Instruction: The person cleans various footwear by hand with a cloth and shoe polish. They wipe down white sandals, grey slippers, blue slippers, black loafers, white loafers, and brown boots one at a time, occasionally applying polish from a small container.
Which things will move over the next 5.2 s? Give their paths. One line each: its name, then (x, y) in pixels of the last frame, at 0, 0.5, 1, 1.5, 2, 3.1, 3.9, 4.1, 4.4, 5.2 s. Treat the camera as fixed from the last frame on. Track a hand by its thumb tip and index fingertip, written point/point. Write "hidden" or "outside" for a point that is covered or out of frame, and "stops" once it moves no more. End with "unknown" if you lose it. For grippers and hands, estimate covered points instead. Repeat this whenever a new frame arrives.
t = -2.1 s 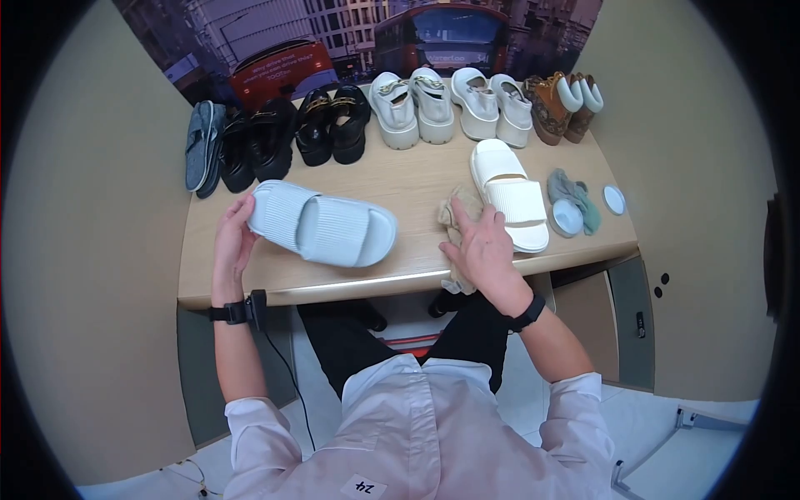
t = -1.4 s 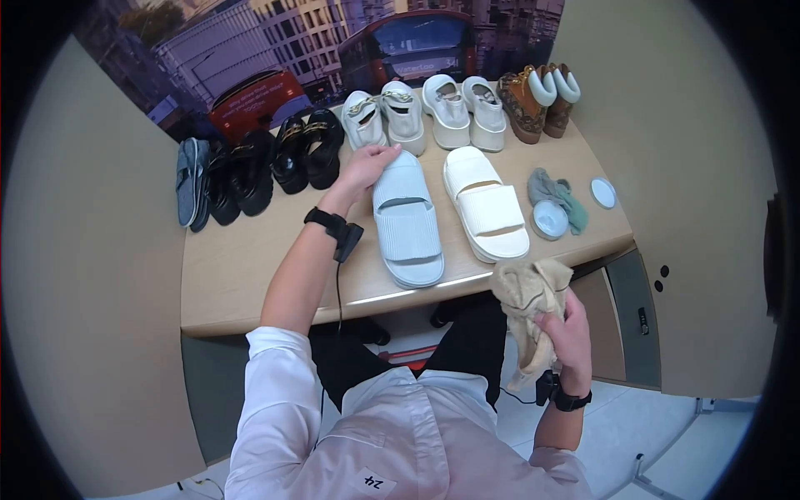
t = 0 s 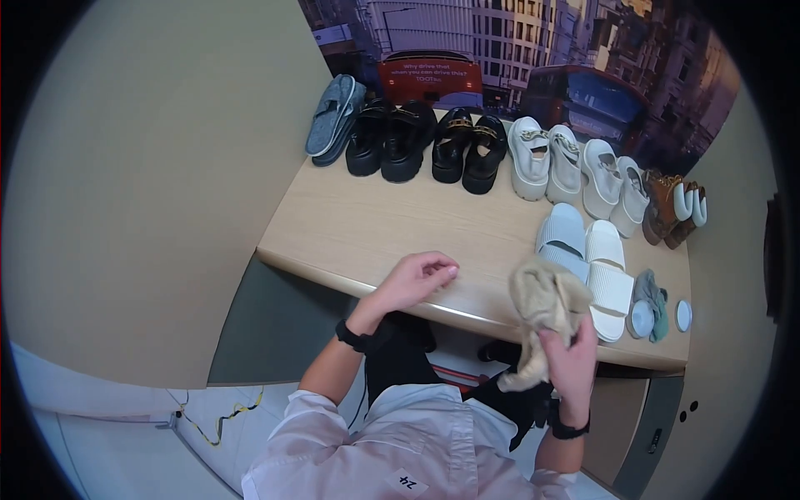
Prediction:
beige cloth: (546, 306) (491, 257) (478, 259) (478, 260) (478, 261) (553, 301) (552, 295) (500, 268) (464, 283) (454, 240)
grey fabric slipper: (330, 116) (330, 116) (331, 116) (335, 113) (329, 114) (461, 246) (465, 242) (480, 235) (464, 242) (461, 200)
grey fabric slipper: (344, 121) (344, 121) (345, 116) (348, 116) (344, 117) (515, 268) (540, 263) stops
left hand: (454, 271)/(456, 269) (308, 136)/(301, 138) (325, 137)/(310, 147) (323, 136)/(309, 143) (312, 129)/(301, 135) (445, 291)/(441, 266) (443, 275)/(442, 260) (455, 308)/(456, 255) (416, 247)/(464, 249) (412, 228)/(458, 219)
right hand: (543, 332)/(557, 294) (499, 277)/(512, 233) (486, 286)/(495, 247) (485, 288)/(493, 250) (484, 288)/(493, 250) (554, 330)/(577, 295) (551, 321)/(571, 289) (502, 299)/(523, 257) (469, 316)/(477, 270) (464, 279)/(467, 234)

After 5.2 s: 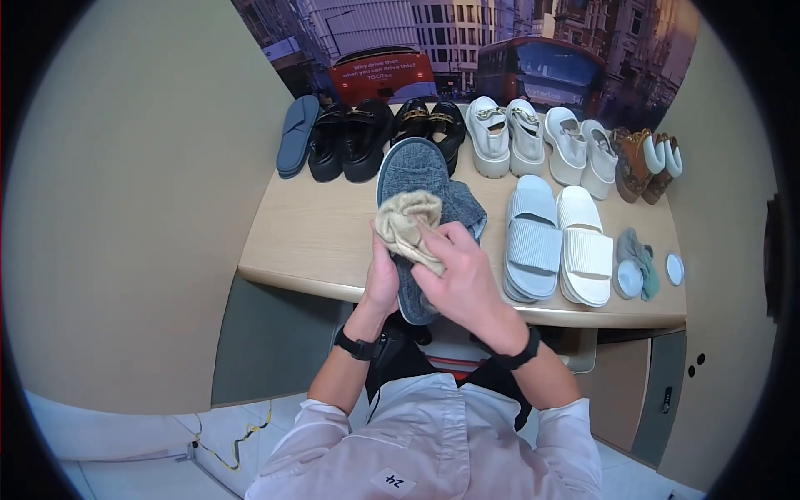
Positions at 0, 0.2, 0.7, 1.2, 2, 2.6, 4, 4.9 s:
beige cloth: (409, 226) (481, 166) (483, 221) (412, 261) (429, 230) (418, 151) (478, 291) (499, 301)
grey fabric slipper: (412, 187) (441, 228) (422, 230) (410, 208) (452, 241) (457, 258) (421, 245) (420, 237)
grey fabric slipper: (464, 212) (464, 212) (464, 212) (464, 212) (464, 212) (464, 212) (464, 212) (495, 264)
left hand: (369, 223)/(416, 207) (365, 217)/(433, 216) (358, 210)/(419, 202) (343, 193)/(401, 186) (389, 219)/(431, 205) (360, 221)/(432, 213) (386, 228)/(360, 195) (455, 246)/(444, 245)
right hand: (425, 263)/(420, 219) (493, 205)/(497, 164) (494, 250)/(493, 219) (419, 302)/(408, 264) (437, 267)/(438, 233) (439, 184)/(429, 141) (494, 318)/(495, 287) (511, 326)/(515, 297)

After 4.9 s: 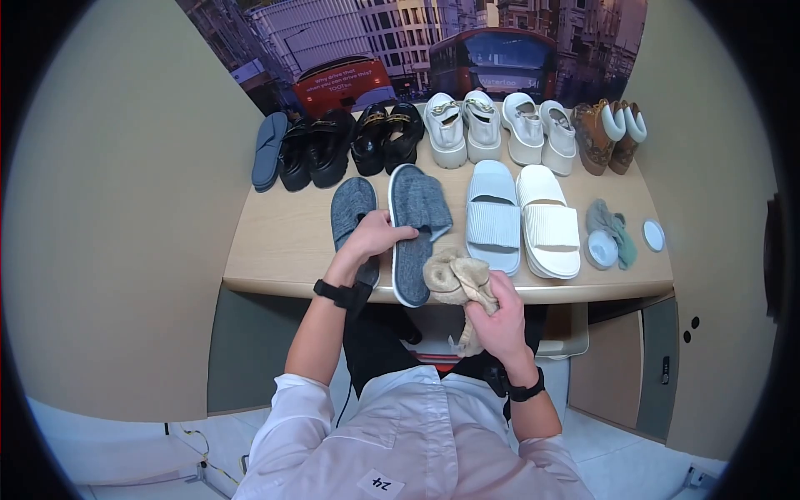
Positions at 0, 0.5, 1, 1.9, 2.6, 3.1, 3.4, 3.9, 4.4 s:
beige cloth: (458, 280) (429, 166) (438, 184) (399, 267) (400, 221) (400, 150) (378, 240) (397, 286) (446, 290)
grey fabric slipper: (418, 231) (394, 233) (368, 219) (352, 199) (367, 222) (384, 236) (361, 203) (353, 210) (329, 189)
left hand: (415, 234)/(406, 236) (403, 234)/(413, 206) (362, 202)/(408, 203) (341, 188)/(378, 183) (336, 200)/(389, 186) (340, 209)/(404, 204) (327, 198)/(392, 193) (307, 188)/(359, 174) (346, 172)/(328, 166)
right hand: (472, 303)/(473, 274) (447, 194)/(444, 152) (448, 209)/(446, 178) (417, 299)/(399, 267) (409, 252)/(410, 218) (417, 171)/(418, 140) (388, 278)/(375, 239) (411, 317)/(394, 284) (460, 312)/(458, 286)

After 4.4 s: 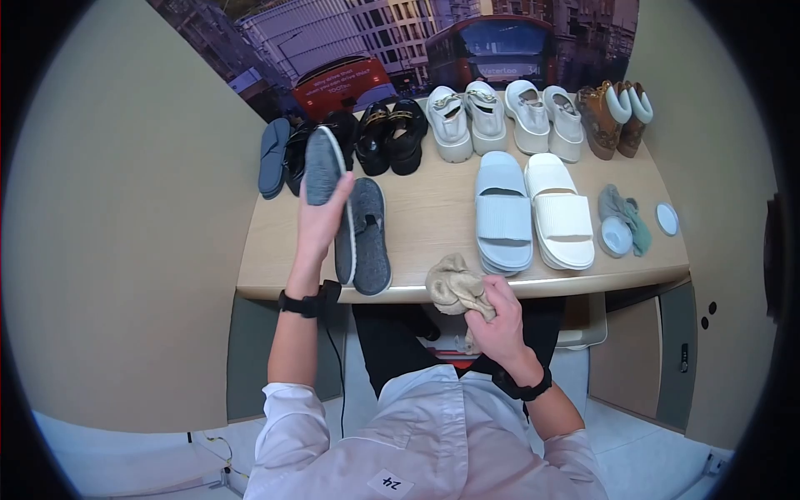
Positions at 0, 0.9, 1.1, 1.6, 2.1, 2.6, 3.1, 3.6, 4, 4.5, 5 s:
beige cloth: (458, 287) (449, 294) (454, 295) (454, 298) (456, 299) (487, 297) (488, 291) (480, 273) (483, 266) (472, 268) (474, 268)
grey fabric slipper: (369, 235) (369, 235) (369, 235) (369, 235) (406, 236) (449, 229) (448, 227) hidden hidden hidden hidden
grey fabric slipper: (330, 194) (353, 233) (352, 229) (366, 230) (383, 231) (446, 217) stops
dark blue slipper: (274, 156) (274, 156) (274, 156) (274, 156) (274, 156) (274, 156) (274, 156) (274, 156) (272, 150) (260, 155) (358, 211)
left hand: (349, 175)/(331, 170) (360, 211)/(328, 221) (351, 202)/(327, 212) (361, 209)/(333, 218) (376, 205)/(372, 218) (446, 195)/(420, 193) (388, 188)/(378, 192) (262, 171)/(249, 180) (283, 168)/(261, 169) (254, 167)/(257, 170) (333, 245)/(355, 220)
right hand: (473, 310)/(469, 283) (464, 313)/(462, 290) (469, 315)/(467, 290) (469, 318)/(465, 292) (471, 318)/(467, 292) (503, 321)/(499, 294) (506, 318)/(501, 290) (493, 296)/(491, 265) (491, 285)/(499, 260) (482, 293)/(482, 262) (489, 290)/(486, 256)

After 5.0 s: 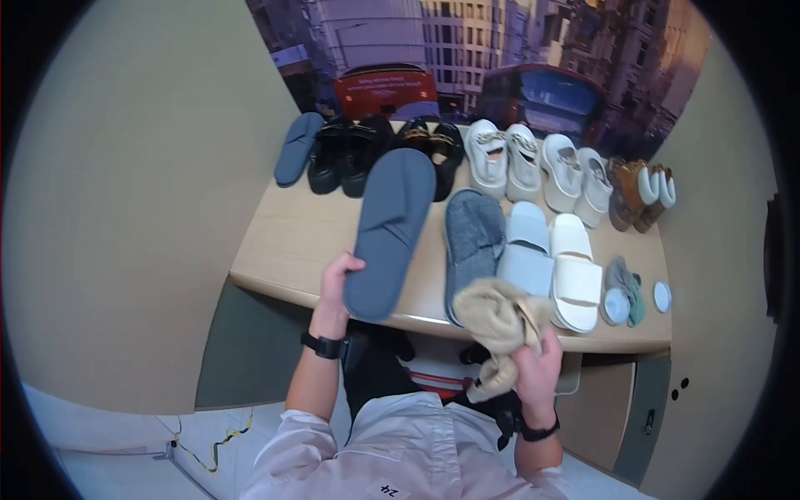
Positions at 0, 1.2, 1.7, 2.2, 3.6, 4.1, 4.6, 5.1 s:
beige cloth: (501, 320) (406, 216) (390, 206) (418, 183) (414, 241) (420, 143) (411, 286) (506, 291)
dark blue slipper: (390, 232) (383, 200) (384, 235) (382, 220) (386, 233) (404, 247) (376, 234) (417, 268)
left hand: (356, 262)/(382, 239) (364, 223)/(412, 221) (363, 230)/(407, 228) (358, 217)/(408, 215) (363, 215)/(403, 202) (370, 219)/(413, 206) (349, 214)/(388, 198) (419, 260)/(381, 214)
right hand: (511, 343)/(514, 311) (431, 237)/(417, 205) (404, 236)/(388, 209) (422, 216)/(420, 185) (422, 267)/(419, 231) (431, 169)/(428, 140) (427, 312)/(411, 279) (525, 320)/(523, 273)

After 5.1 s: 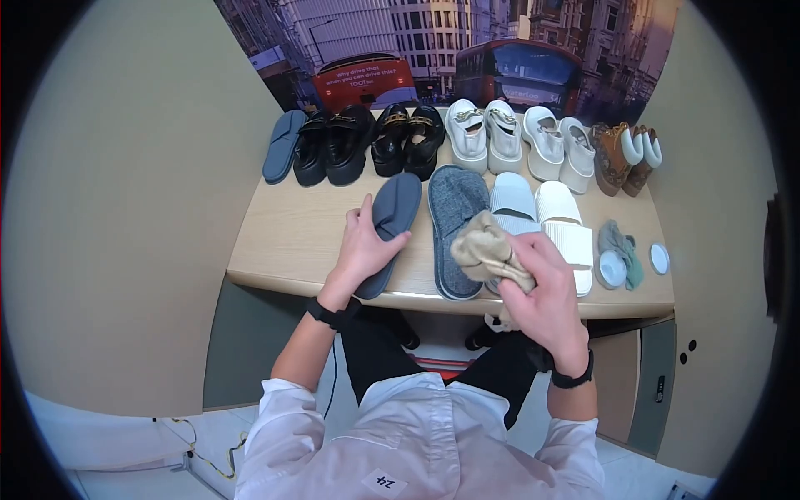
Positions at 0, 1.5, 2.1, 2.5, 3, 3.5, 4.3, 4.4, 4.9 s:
beige cloth: (486, 251) (487, 270) (490, 276) (442, 211) (436, 185) (363, 198) (481, 162) (460, 177) (436, 289)
dark blue slipper: (390, 231) (348, 267) stops
dark blue slipper: (282, 145) (284, 139) (258, 143) (392, 192) (372, 198) (276, 212) (416, 236) (427, 243) (432, 242)
left hand: (406, 237)/(365, 196) (289, 156)/(268, 160) (253, 153)/(261, 148) (378, 225)/(389, 191) (332, 185)/(391, 177) (242, 211)/(289, 191) (367, 228)/(437, 234) (384, 241)/(448, 244) (376, 253)/(451, 260)
right hand: (510, 280)/(501, 231) (504, 298)/(498, 268) (509, 304)/(502, 273) (453, 238)/(448, 207) (453, 205)/(446, 175) (376, 212)/(370, 189) (492, 192)/(492, 149) (475, 210)/(475, 160) (432, 330)/(423, 283)

